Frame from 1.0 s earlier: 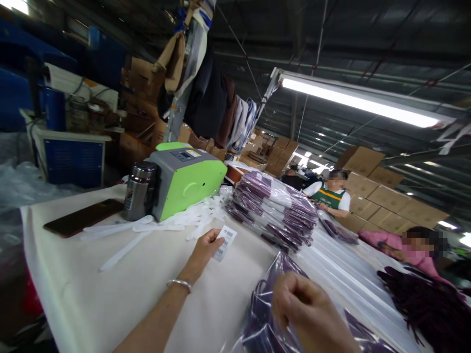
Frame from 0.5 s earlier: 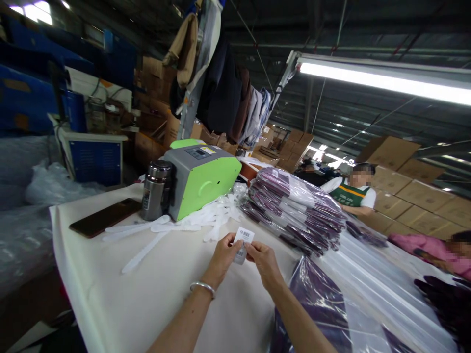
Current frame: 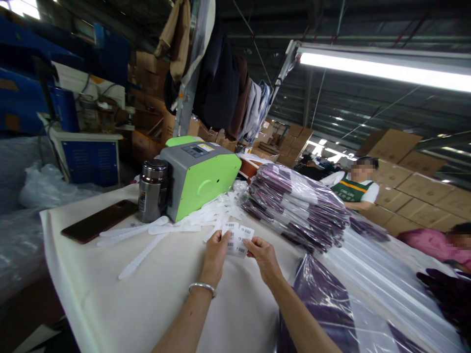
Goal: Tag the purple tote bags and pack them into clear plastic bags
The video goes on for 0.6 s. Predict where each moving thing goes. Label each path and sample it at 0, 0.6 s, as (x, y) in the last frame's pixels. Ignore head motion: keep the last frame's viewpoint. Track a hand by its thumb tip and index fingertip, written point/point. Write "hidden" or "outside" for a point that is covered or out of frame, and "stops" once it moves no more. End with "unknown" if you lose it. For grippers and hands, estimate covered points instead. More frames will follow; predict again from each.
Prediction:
white barcode label sheet: (244, 241) (253, 256)
white barcode label sheet: (230, 237) (208, 236)
left hand: (231, 231)/(229, 240) (239, 236)/(234, 225)
right hand: (244, 239)/(245, 246) (255, 252)/(253, 244)

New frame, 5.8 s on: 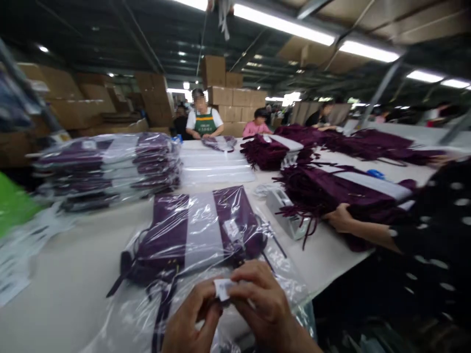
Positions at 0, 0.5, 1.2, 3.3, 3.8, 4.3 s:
white barcode label sheet: (224, 289) (212, 282) (201, 285) hidden hidden hidden
small white barcode sticker: hidden hidden (208, 295) (175, 208) (178, 211) (174, 214)
right hand: (231, 299)/(227, 298) (232, 284)/(232, 286) (225, 303)/(222, 289) (175, 207)/(182, 206) (179, 209)/(183, 209) (178, 212)/(182, 211)

